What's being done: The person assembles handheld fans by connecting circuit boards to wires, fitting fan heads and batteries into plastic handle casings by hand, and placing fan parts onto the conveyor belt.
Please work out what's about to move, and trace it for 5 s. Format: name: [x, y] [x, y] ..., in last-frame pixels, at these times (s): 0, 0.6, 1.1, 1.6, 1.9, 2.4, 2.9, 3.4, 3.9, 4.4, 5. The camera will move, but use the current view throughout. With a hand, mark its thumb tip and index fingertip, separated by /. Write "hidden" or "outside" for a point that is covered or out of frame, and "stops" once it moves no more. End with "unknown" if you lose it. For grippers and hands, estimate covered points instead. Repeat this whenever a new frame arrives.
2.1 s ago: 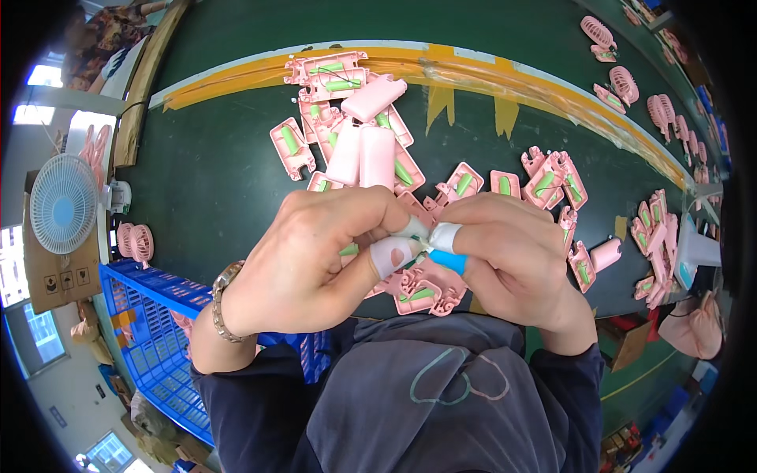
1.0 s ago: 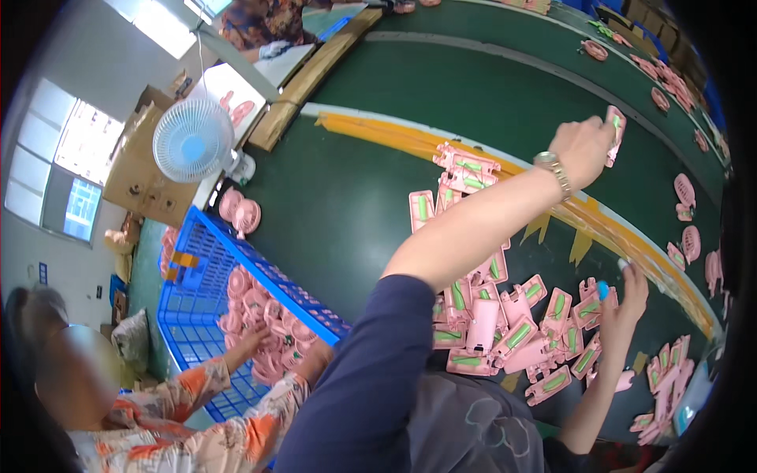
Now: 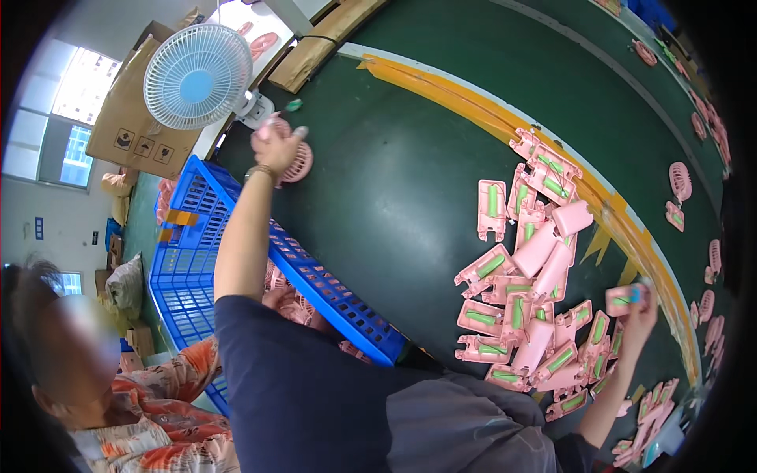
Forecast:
pink handle casing with battery: [625, 300] [597, 282] [597, 271] [614, 266] [599, 265] [617, 284] [481, 401] [545, 387] [446, 392] [485, 376] [528, 353]
pink fan head: [272, 134] [399, 145] [419, 141] [422, 142] [422, 142] [422, 142] [422, 142] [422, 142] [422, 142] [422, 142] hidden
pink fan head: [293, 161] [424, 214] [463, 226] stops
pile of pink handle casings: [538, 284] [538, 284] [538, 284] [538, 284] [538, 284] [538, 284] [533, 284] [576, 308] [573, 308] [583, 323] [601, 319]
left hand: [304, 132]/[271, 119] [447, 136]/[449, 116] [453, 161]/[462, 152] [445, 153]/[458, 137] [434, 182]/[438, 159] [440, 105]/[427, 94] [524, 113]/[501, 102] [607, 237]/[606, 208] [560, 233]/[555, 210] [557, 255]/[553, 229] [597, 262]/[587, 234]
right hand: [637, 294]/[643, 282] [607, 304]/[615, 278] [607, 284]/[611, 270] [624, 261]/[625, 247] [610, 258]/[613, 237] [629, 282]/[628, 272] [494, 390]/[490, 381] [552, 376]/[554, 368] [435, 380]/[425, 364] [449, 332]/[444, 321] [537, 331]/[534, 317]

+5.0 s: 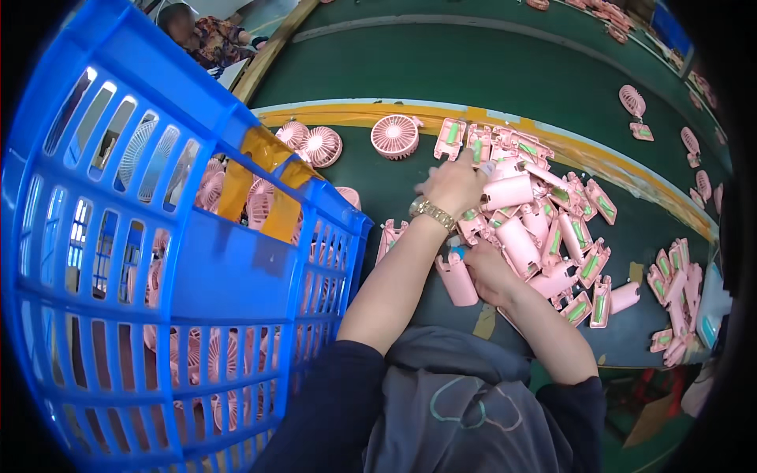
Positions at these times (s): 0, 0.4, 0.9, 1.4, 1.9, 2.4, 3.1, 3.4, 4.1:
pink handle casing with battery: [457, 280] [428, 316] [479, 312] [472, 323] [461, 330] [460, 324] [454, 332] [459, 329] [465, 325]
pile of pink handle casings: [526, 219] [526, 222] [543, 218] stops
pink handle casing with battery: hidden hidden [393, 255] [393, 255] [393, 255] [441, 233] [448, 234] stops
pink fan head: [394, 136] [394, 136] [394, 136] [394, 136] [394, 136] [394, 136] [433, 146] [433, 156] [463, 178]
left hand: [479, 168]/[464, 155] [469, 144]/[457, 123] [509, 166]/[488, 150] [512, 172]/[504, 160] [462, 223]/[464, 205] [447, 243]/[435, 226] [419, 140]/[416, 131] [415, 138]/[412, 126] [439, 157]/[441, 141]
right hand: [451, 255]/[444, 245] [426, 291]/[419, 284] [468, 288]/[457, 287] [459, 303]/[447, 299] [468, 308]/[455, 310] [465, 312]/[453, 312] [454, 317]/[448, 313] [456, 317]/[452, 314] [463, 313]/[454, 309]

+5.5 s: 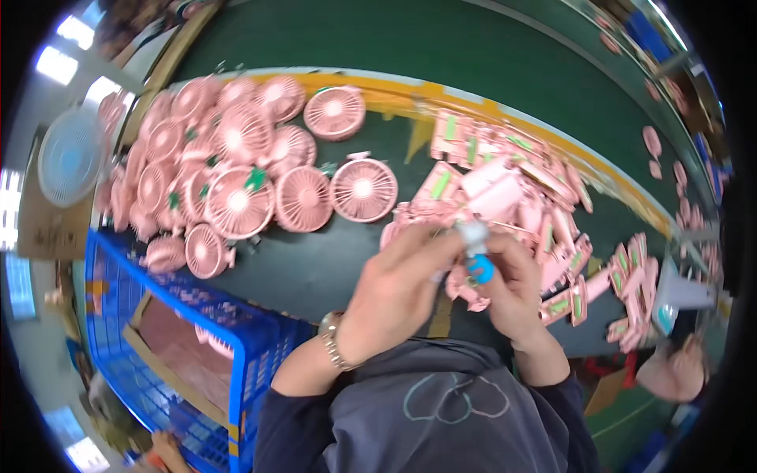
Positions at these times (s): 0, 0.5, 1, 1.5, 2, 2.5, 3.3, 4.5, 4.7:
pink handle casing with battery: [468, 290] [472, 302] [481, 318] [479, 323] [557, 90] [613, 131] stops
pink fan head: [420, 222] [468, 241] [473, 253] [462, 279] [527, 67] [624, 112] stops
pink handle casing with battery: hidden hidden hidden hidden hidden hidden [425, 253] [387, 346] [392, 335]
pink fan head: [304, 199] [304, 199] [304, 199] [304, 199] [304, 199] [304, 199] hidden [340, 199] [350, 207]
left hand: [439, 256]/[456, 227] [443, 271]/[449, 250] [447, 295]/[447, 285] [453, 297]/[460, 287] [275, 180]/[256, 164] [260, 164]/[242, 149] [262, 161]/[249, 164] [318, 167]/[311, 159] [319, 178]/[314, 168]
right hand: [474, 267]/[470, 251] [476, 275]/[472, 263] [469, 288]/[480, 280] [473, 290]/[481, 278] [567, 77]/[566, 73] [431, 206]/[425, 202] [436, 237]/[420, 220] [378, 327]/[376, 321] [377, 319]/[372, 316]

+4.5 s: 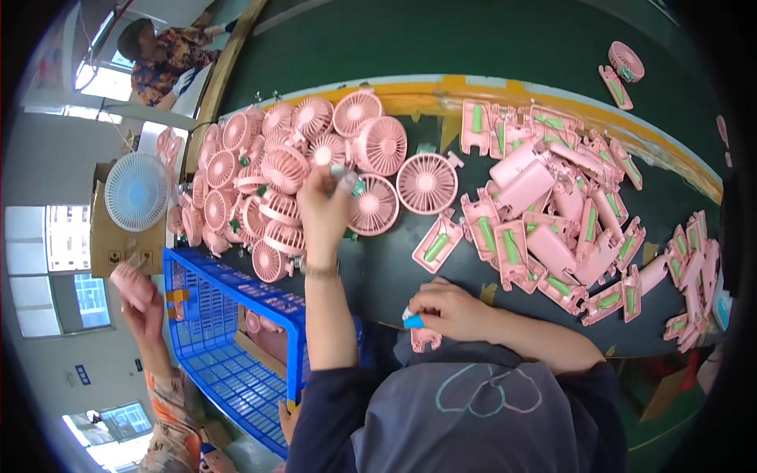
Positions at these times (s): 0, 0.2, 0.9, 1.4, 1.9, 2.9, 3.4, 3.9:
pink fan head: [381, 144] [382, 148] [376, 159] [376, 159] [376, 159] [376, 159] [376, 159] [352, 199]
pink fan head: [370, 203] [381, 210] [397, 209] [399, 210] [395, 214] [398, 217] [396, 218] [410, 219]
left hand: [354, 175]/[348, 169] [356, 185]/[352, 176] [377, 217]/[373, 193] [383, 217]/[382, 197] [375, 211]/[378, 202] [371, 213]/[367, 193] [371, 210]/[378, 189] [382, 246]/[388, 216]
right hand: [417, 320]/[415, 314] [414, 312]/[410, 309] [417, 244]/[409, 218] [421, 243]/[414, 221] [426, 242]/[407, 218] [437, 235]/[412, 219] [434, 235]/[407, 220] [441, 247]/[430, 231]

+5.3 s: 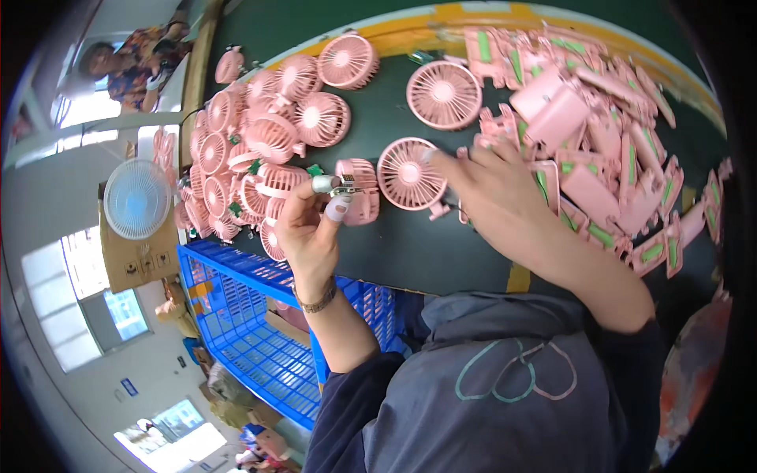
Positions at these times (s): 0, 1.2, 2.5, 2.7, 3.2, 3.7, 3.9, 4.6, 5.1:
pink handle casing with battery: hidden [537, 277] [532, 284] [526, 285] [518, 267] [542, 234] [546, 8] outside outside
pink fan head: [357, 192] [467, 192] [463, 248] [483, 290] [461, 250] [500, 244] [502, 78] outside outside
pink fan head: [348, 61] [348, 61] [348, 61] [348, 61] [348, 61] [348, 61] [348, 61] [377, 86] [372, 82]
pink handle casing with battery: [484, 53] [484, 53] [484, 53] [484, 53] [484, 53] [484, 53] [484, 53] [482, 54] [439, 61]
left hand: [342, 200]/[326, 182] [480, 230]/[501, 217] [482, 232]/[486, 205] [490, 242]/[491, 216] [491, 230]/[478, 217] [508, 186]/[504, 170] [409, 22]/outside [386, 46]/[361, 34] [344, 50]/[326, 41]
right hand: [465, 190]/[446, 170] [533, 238]/[531, 214] [550, 245]/[555, 227] [549, 244]/[548, 224] [545, 230]/[541, 215] [568, 182]/[554, 168] outside [513, 60]/[496, 51] [466, 67]/[455, 58]

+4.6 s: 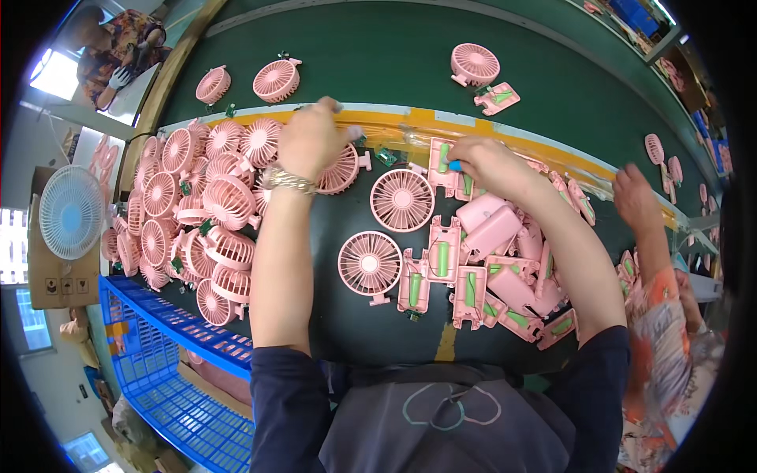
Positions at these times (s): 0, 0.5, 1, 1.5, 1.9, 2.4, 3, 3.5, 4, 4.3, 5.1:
pink fan head: [336, 168] [342, 171] [361, 301] [426, 313] [425, 301] [432, 294] [427, 294] [419, 291] [441, 336] [489, 173] [561, 95]
pink handle casing with battery: [442, 162] [407, 166] [421, 332] [442, 404] [455, 371] [459, 368] [459, 359] [454, 355] [477, 328] [552, 164] [534, 97]
pink fan head: [276, 80] [276, 80] [276, 80] [276, 80] [276, 80] [276, 80] [276, 80] [276, 80] [276, 80] [334, 64] [461, 53]
left hand: [356, 132]/[336, 112] [327, 133]/[312, 118] [338, 280]/[333, 256] [421, 364]/[440, 353] [425, 335]/[432, 322] [430, 331]/[431, 316] [420, 332]/[429, 325] [412, 331]/[416, 320] [438, 299]/[449, 288] [425, 85]/[416, 79] [440, 40]/[438, 31]
right hand: [464, 166]/[451, 156] [425, 171]/[416, 159] [445, 303]/[435, 267] [454, 366]/[458, 317] [470, 331]/[466, 328] [465, 337]/[466, 321] [455, 328]/[455, 314] [449, 326]/[451, 308] [466, 288]/[463, 277] [558, 135]/[551, 127] [517, 181]/[520, 171]

